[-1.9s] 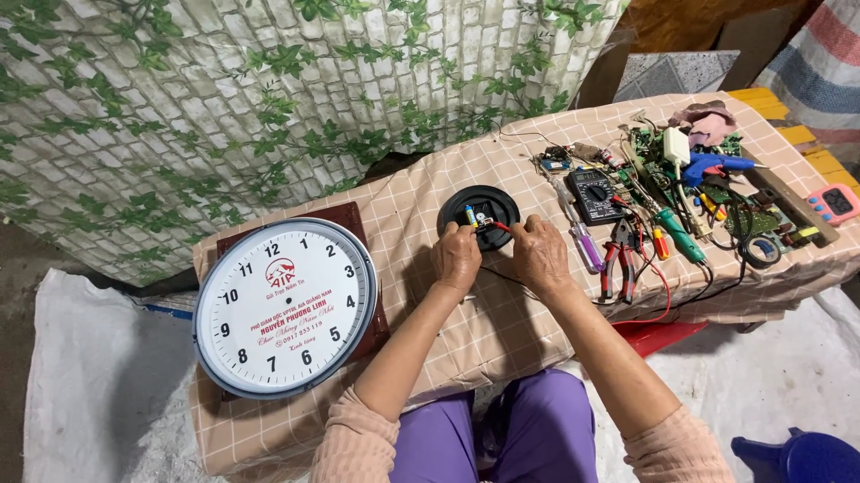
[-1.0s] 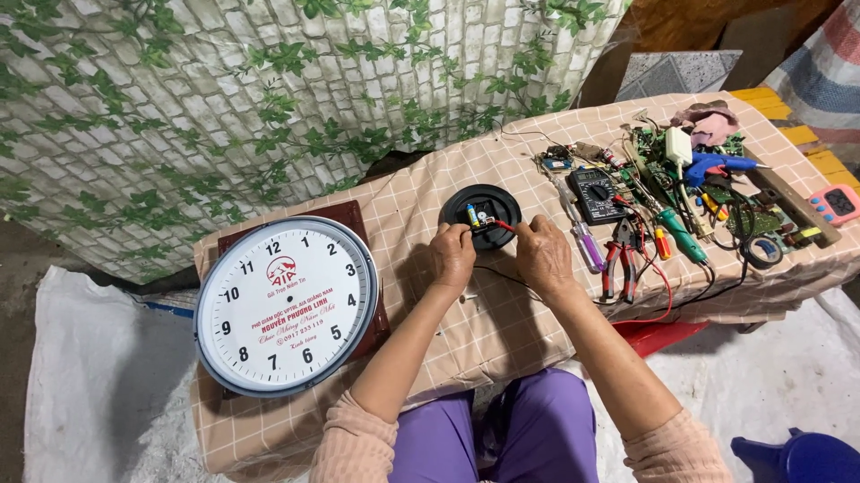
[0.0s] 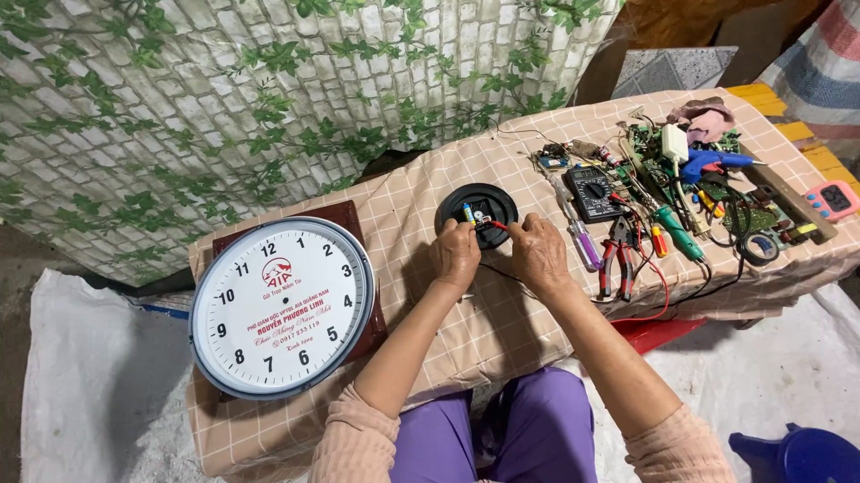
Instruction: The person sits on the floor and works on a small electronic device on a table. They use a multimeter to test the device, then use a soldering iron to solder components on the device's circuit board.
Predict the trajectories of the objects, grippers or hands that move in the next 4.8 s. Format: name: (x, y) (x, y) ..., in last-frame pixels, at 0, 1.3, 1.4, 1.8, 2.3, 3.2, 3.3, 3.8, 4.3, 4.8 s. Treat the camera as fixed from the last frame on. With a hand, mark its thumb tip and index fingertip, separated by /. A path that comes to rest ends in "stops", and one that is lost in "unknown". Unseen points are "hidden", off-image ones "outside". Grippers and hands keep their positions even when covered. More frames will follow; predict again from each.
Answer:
red multimeter probe: (500, 225) (500, 225) (500, 224) (501, 224) (501, 225) (557, 225) (572, 228) (653, 222) (658, 195) (658, 186)
black multimeter probe: (478, 227) (480, 227) (480, 227) (481, 226) (482, 226) (499, 229) (513, 229) (566, 206) (605, 201) (605, 191)
left hand: (475, 233)/(473, 230) (477, 230)/(476, 227) (479, 228)/(478, 226) (480, 229)/(479, 227) (477, 230)/(479, 227) (505, 229)/(506, 226) (517, 230)/(518, 229) (570, 209)/(569, 204) (610, 202)/(604, 201) (606, 183)/(601, 185)
right hand: (516, 234)/(515, 238) (499, 254)/(512, 238) (505, 246)/(512, 238) (515, 237)/(513, 240) (518, 236)/(513, 237) (566, 245)/(566, 238) (579, 252)/(579, 241) (651, 248)/(654, 240) (657, 219)/(661, 213) (647, 208)/(649, 200)

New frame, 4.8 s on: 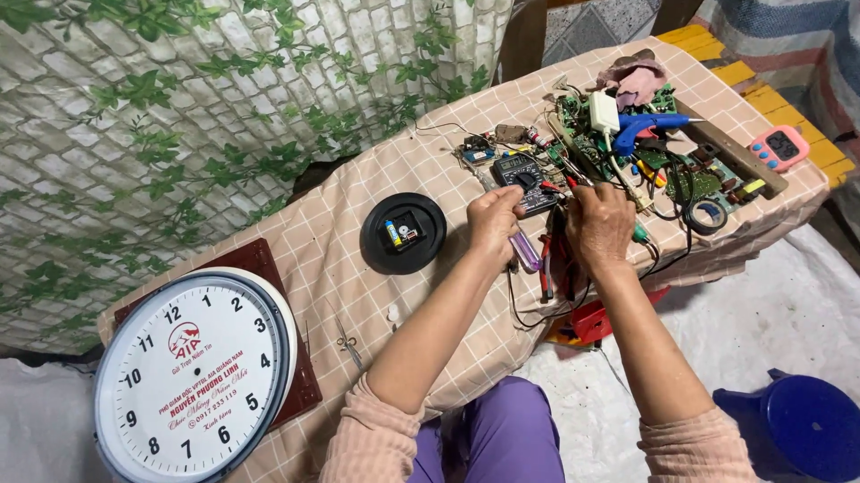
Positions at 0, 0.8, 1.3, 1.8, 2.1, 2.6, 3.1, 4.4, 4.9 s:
black multimeter probe: (521, 199) (500, 202) (495, 201) (495, 197) (507, 216) (543, 196) (572, 179) (546, 201) (546, 201)
square black clock movement: (403, 229) (403, 229) (403, 229) (403, 229) (403, 229) (403, 229) (403, 229) (416, 244) (420, 271)
blue and yellow AA battery: (392, 233) (392, 233) (392, 233) (392, 233) (392, 233) (392, 233) (392, 233) (408, 246) (408, 270)
left hand: (519, 191)/(517, 191) (490, 203)/(490, 202) (485, 203)/(485, 201) (486, 202)/(486, 200) (499, 205)/(500, 197) (496, 193)/(508, 188) (415, 240)/(380, 214) (405, 270)/(390, 235) (405, 299)/(388, 256)
right hand: (576, 202)/(576, 194) (524, 175)/(529, 174) (526, 170)/(526, 174) (527, 185)/(531, 182) (497, 237)/(498, 230) (522, 205)/(527, 211) (560, 192)/(577, 194) (417, 249)/(407, 227) (423, 271)/(414, 260)

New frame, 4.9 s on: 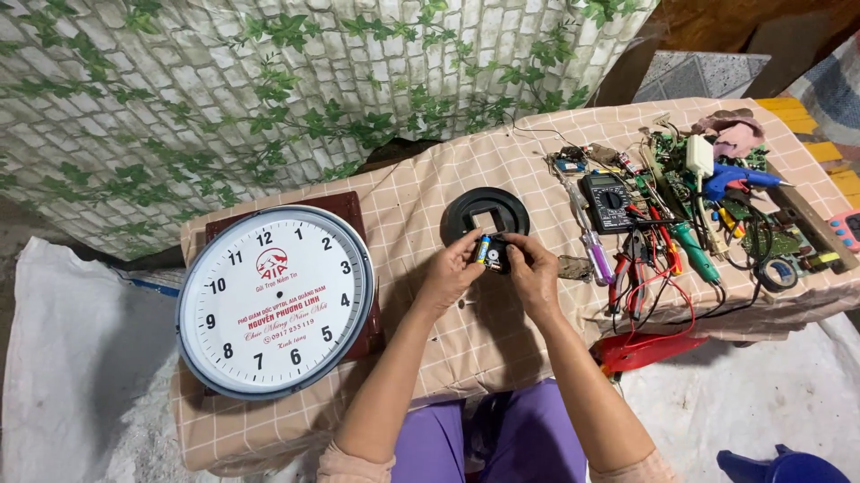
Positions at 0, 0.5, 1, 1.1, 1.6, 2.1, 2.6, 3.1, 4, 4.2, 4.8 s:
square black clock movement: (493, 254) (477, 276) (458, 283) (456, 283) (449, 287) stops
blue and yellow AA battery: (482, 250) (470, 270) (454, 279) (453, 279) stops
left hand: (487, 272)/(480, 230) (481, 295)/(471, 250) (464, 305)/(456, 256) (462, 306)/(454, 256) (455, 309)/(452, 263) (450, 307)/(451, 268) (451, 303)/(451, 269) (450, 306)/(449, 269) (454, 306)/(448, 268) stops
right hand: (509, 250)/(503, 238) (490, 278)/(489, 266) (459, 289)/(459, 268) (458, 289)/(457, 267) (451, 300)/(447, 270) (449, 302)/(441, 269) (451, 302)/(441, 268) (444, 300)/(440, 270) stops

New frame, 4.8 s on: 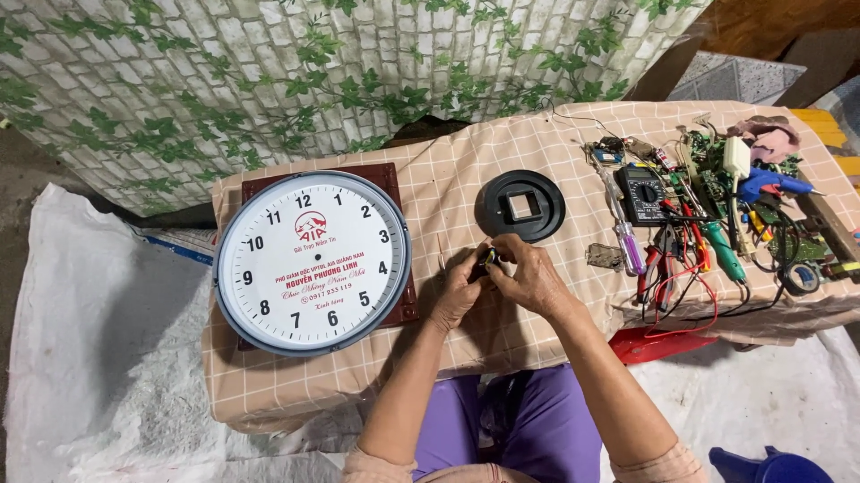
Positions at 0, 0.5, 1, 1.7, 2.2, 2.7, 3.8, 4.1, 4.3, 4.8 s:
square black clock movement: (485, 260) (486, 262) (485, 264) (485, 269) (486, 267) (483, 272) (488, 263) (494, 258) (522, 257) (525, 260)
blue and yellow AA battery: (490, 255) (491, 255) (492, 257) (492, 260) hidden hidden (466, 234) stops
left hand: (496, 277)/(491, 240) (498, 278)/(492, 240) (497, 275)/(492, 239) (495, 272)/(490, 238) (492, 275)/(490, 251) (489, 272)/(487, 252) (489, 261)/(489, 237) (499, 260)/(497, 236) (524, 260)/(521, 240) (536, 265)/(517, 240)
right hand: (489, 270)/(492, 243) (489, 268)/(493, 242) (490, 267)/(490, 247) (494, 267)/(488, 254) (495, 247)/(489, 239) (454, 222)/(459, 224) (544, 331)/(541, 320) (539, 345)/(538, 327) (550, 349)/(547, 333) (671, 361)/(672, 352)

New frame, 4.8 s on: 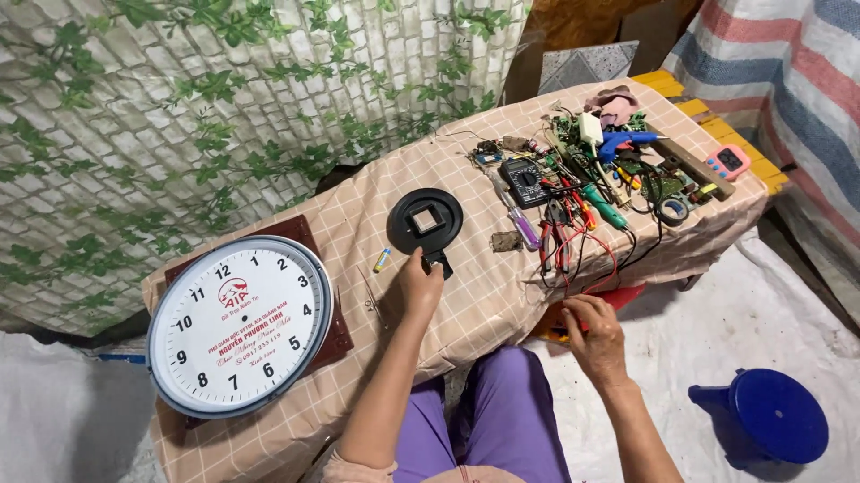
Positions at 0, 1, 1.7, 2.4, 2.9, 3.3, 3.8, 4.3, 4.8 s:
square black clock movement: (435, 264) (436, 264) (436, 264) (436, 264) (436, 264) (436, 264) (435, 264) (430, 232) (426, 218)
green-handled soldering iron: (595, 200) (598, 197) (604, 194) (609, 195) (608, 195) (548, 231) (510, 243) (501, 236) (494, 225)
left hand: (440, 265)/(421, 248) (531, 239)/(535, 219) (574, 202)/(573, 181) (563, 197)/(556, 173) (562, 196)/(553, 175) (486, 269)/(473, 237) (443, 282)/(423, 245) (438, 247)/(417, 213) (434, 230)/(413, 200)
right hand: (565, 313)/(563, 304) (612, 220)/(617, 209) (621, 214)/(623, 200) (630, 212)/(628, 201) (626, 210)/(627, 199) (574, 239)/(568, 223) (539, 253)/(529, 238) (526, 247)/(519, 234) (518, 237)/(511, 224)

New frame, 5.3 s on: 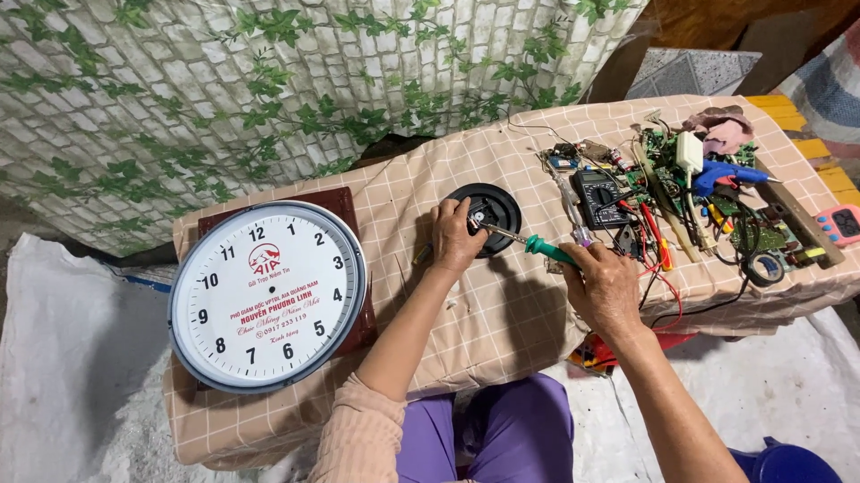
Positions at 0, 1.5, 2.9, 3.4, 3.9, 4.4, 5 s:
green-handled soldering iron: (540, 247) (529, 244) (518, 241) stops
right hand: (564, 262)/(561, 246) (555, 263)/(547, 247) (540, 255)/(537, 244) (537, 254)/(533, 244) (544, 253)/(538, 241) stops

